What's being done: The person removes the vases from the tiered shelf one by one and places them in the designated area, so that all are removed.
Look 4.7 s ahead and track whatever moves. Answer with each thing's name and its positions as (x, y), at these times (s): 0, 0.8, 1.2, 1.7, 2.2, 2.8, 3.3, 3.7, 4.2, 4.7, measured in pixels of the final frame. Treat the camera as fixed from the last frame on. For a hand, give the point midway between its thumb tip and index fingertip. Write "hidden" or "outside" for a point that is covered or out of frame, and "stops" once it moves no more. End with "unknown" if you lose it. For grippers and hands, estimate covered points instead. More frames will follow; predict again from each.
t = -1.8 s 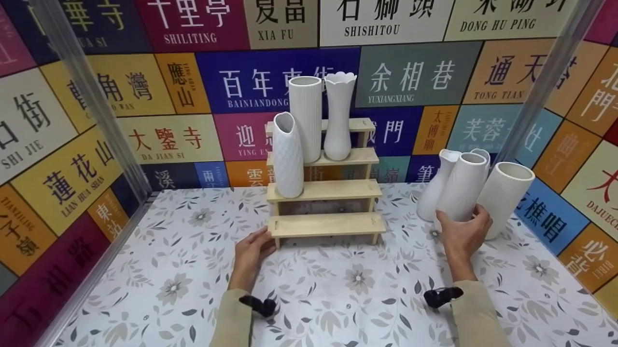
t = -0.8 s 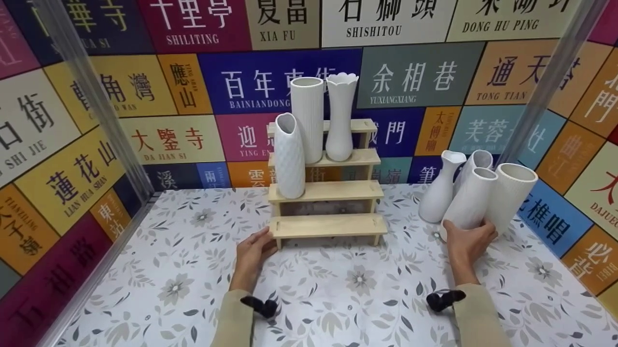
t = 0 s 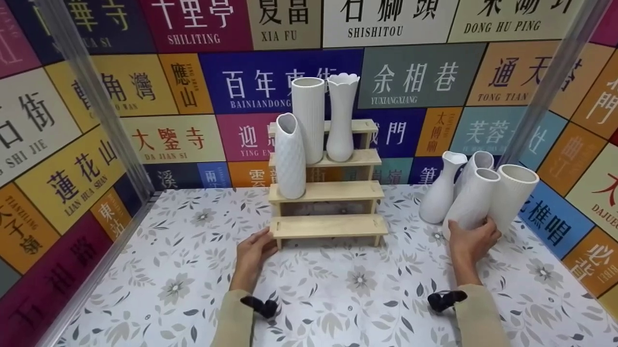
right hand: (475, 214) (477, 212) (477, 211) (477, 211) (480, 190) (421, 184) (381, 188) (344, 177) (318, 169) (305, 166)

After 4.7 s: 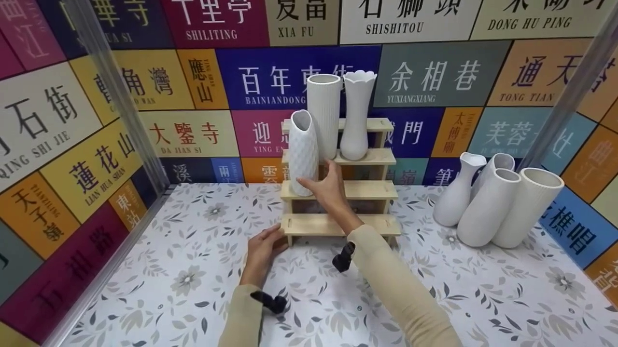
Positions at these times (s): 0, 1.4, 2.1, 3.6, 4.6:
white diamond-textured vase with slanted mouth: (303, 154) (305, 155) (343, 166) (440, 179) (442, 200)
right hand: (318, 164) (313, 166) (347, 176) (439, 194) (446, 210)

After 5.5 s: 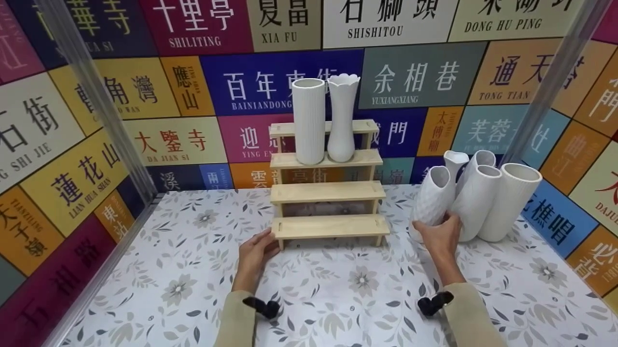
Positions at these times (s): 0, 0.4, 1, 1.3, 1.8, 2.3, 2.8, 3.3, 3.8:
right hand: (435, 212) (438, 208) (438, 207) (441, 207) (442, 207) stops

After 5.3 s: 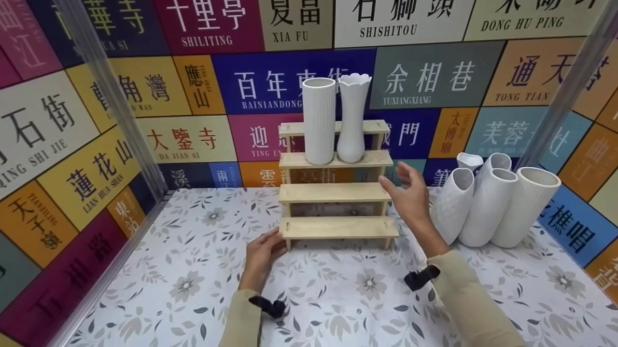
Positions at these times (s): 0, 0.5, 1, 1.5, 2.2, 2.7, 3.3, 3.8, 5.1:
white vase with wide scalloped rim: (352, 119) (352, 119) (352, 119) (352, 118) (353, 118) (356, 121) (378, 132) (397, 162) (458, 205)
right hand: (395, 166) (378, 151) (365, 139) (360, 135) (358, 136) (361, 139) (377, 151) (397, 182) (455, 222)

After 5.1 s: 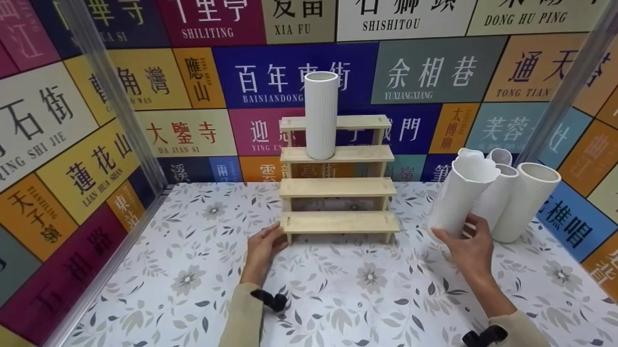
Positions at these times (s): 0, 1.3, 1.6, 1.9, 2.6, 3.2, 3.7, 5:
white vase with wide scalloped rim: (459, 200) (513, 211) (517, 214) (516, 214) (515, 223) (517, 225) stops
right hand: (455, 216) (503, 227) (508, 228) (511, 230) (513, 236) (515, 236) (520, 235) (523, 235)

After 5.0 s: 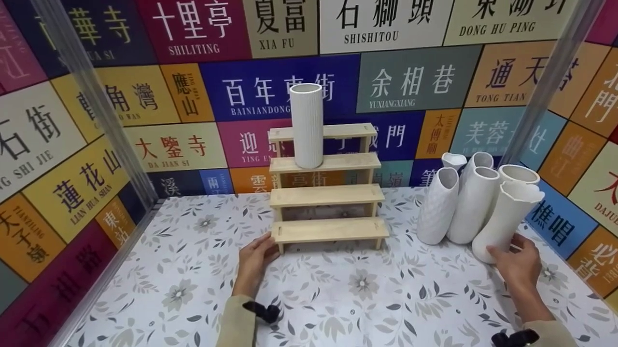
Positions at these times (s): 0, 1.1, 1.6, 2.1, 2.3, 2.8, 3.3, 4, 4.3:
right hand: (508, 235) (510, 214) (466, 205) (409, 189) (389, 183) (356, 164) (344, 150) (328, 143) (326, 141)

